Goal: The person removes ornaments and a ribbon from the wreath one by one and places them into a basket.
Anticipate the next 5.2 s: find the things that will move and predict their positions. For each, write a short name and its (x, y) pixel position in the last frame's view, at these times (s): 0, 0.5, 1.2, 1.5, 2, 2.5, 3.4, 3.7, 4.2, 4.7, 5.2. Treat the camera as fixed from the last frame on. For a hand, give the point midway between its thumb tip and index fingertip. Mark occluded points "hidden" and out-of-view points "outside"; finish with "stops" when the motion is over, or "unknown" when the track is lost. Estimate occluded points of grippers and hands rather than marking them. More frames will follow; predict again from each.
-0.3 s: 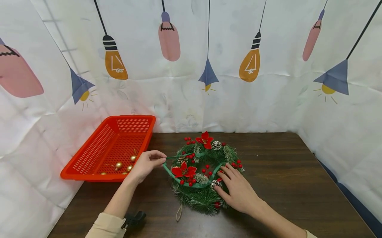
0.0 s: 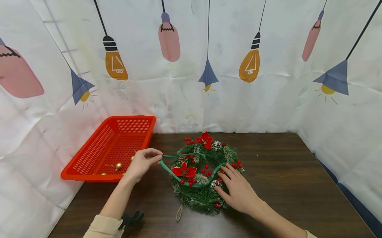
green ribbon: (174, 177) (170, 171) (156, 165) (152, 164) (141, 160) (127, 153) (106, 135) (102, 128) (86, 116) (105, 126) (118, 134)
left hand: (154, 157) (148, 153) (128, 147) (123, 147) (106, 144) (84, 133) (56, 99) (51, 90) (39, 74) (67, 91) (89, 108)

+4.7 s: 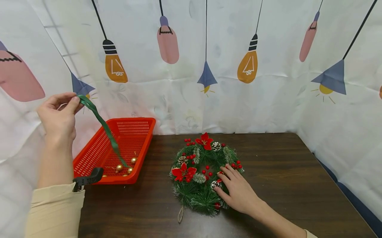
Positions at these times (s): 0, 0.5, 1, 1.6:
green ribbon: (106, 128) (118, 136) (127, 144) (126, 161)
left hand: (68, 94) (90, 110) (103, 126) unknown

